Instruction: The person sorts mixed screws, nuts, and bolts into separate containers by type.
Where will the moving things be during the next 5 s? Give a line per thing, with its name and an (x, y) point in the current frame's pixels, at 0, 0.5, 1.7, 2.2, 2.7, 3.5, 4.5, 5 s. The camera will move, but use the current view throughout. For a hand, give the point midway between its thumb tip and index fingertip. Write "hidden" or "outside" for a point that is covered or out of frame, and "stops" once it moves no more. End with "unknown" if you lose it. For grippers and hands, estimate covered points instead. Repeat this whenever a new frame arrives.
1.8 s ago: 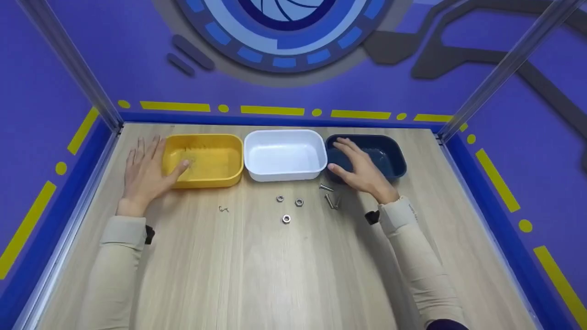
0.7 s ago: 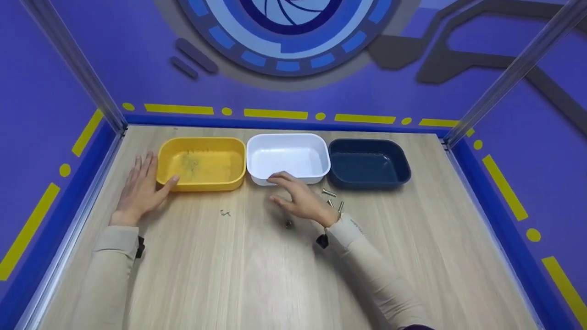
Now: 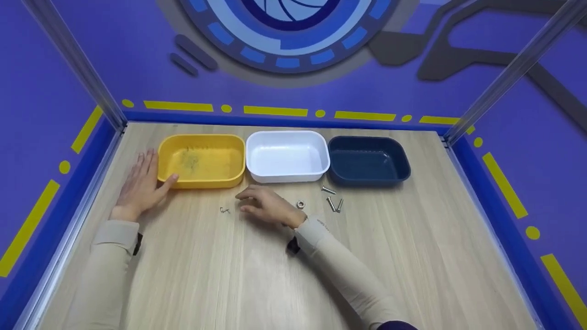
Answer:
small silver screw: (227, 211) (227, 211) (228, 212) (223, 201) (216, 187) (203, 163) (200, 146) (209, 162)
right hand: (242, 206) (232, 213) (231, 215) (227, 205) (220, 189) (207, 164) (204, 148) (203, 146)

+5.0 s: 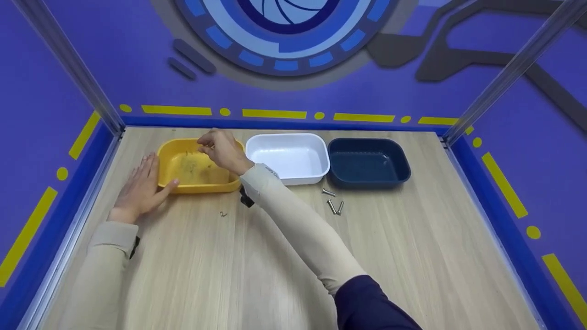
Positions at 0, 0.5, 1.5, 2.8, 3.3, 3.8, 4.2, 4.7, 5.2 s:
right hand: (202, 150) (207, 160) (215, 192) (226, 220) (226, 221) (226, 221) (226, 221) (224, 216) (222, 209)

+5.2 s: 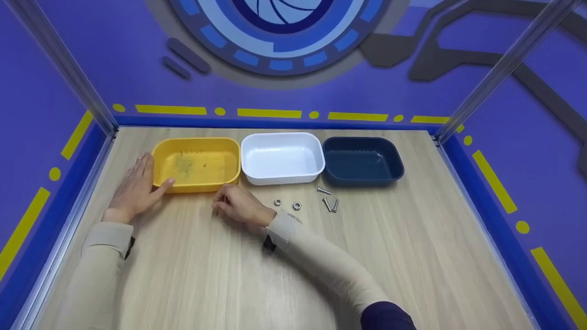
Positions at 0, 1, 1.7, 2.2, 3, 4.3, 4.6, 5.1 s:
small silver screw: (214, 207) (211, 181) (202, 158) (204, 144) (207, 165) stops
right hand: (218, 208) (216, 186) (207, 162) (208, 148) (207, 146) (212, 191) (213, 202) (218, 214)

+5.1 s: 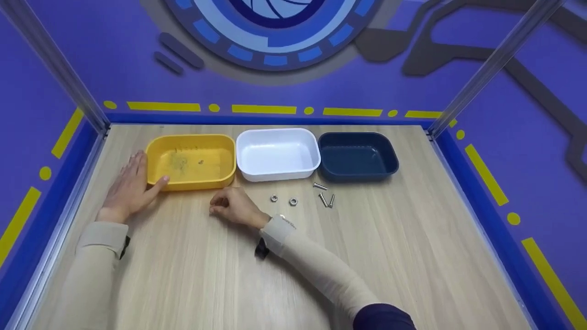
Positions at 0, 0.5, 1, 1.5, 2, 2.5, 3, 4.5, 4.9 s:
small silver screw: (212, 211) (212, 211) (212, 212) (211, 211) (207, 203) (204, 186) (200, 169) (202, 145) (210, 157)
right hand: (214, 211) (215, 213) (215, 214) (214, 214) (213, 204) (209, 188) (204, 173) (206, 148) (205, 148)

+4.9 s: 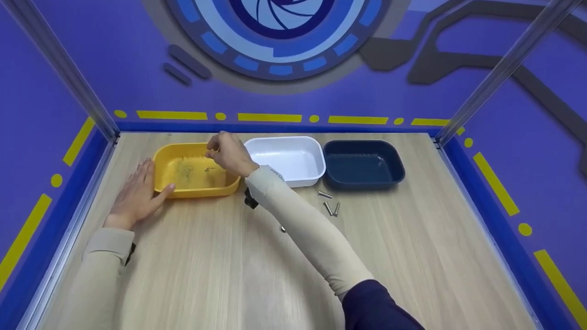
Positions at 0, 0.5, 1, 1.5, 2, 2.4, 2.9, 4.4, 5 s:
left hand: (167, 177) (167, 177) (168, 176) (180, 176) (206, 174) (225, 172) (241, 172) unknown
right hand: (211, 156) (218, 159) (233, 165) (252, 169) (277, 178) (290, 187) (296, 197) (301, 213) (300, 214)

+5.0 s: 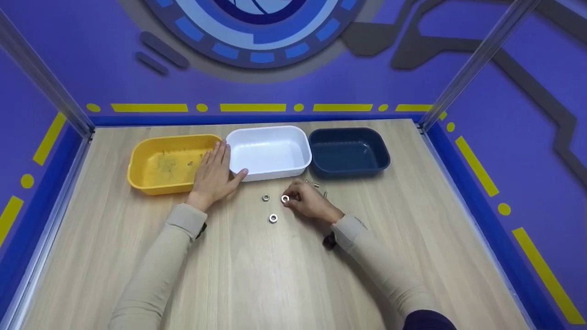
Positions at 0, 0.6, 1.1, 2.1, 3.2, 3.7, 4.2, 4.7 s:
silver hex nut: (285, 198) (282, 192) (282, 183) (270, 161) (256, 137) (253, 135) (253, 132) (255, 154)
right hand: (287, 204) (284, 198) (285, 188) (272, 167) (258, 144) (255, 139) stops

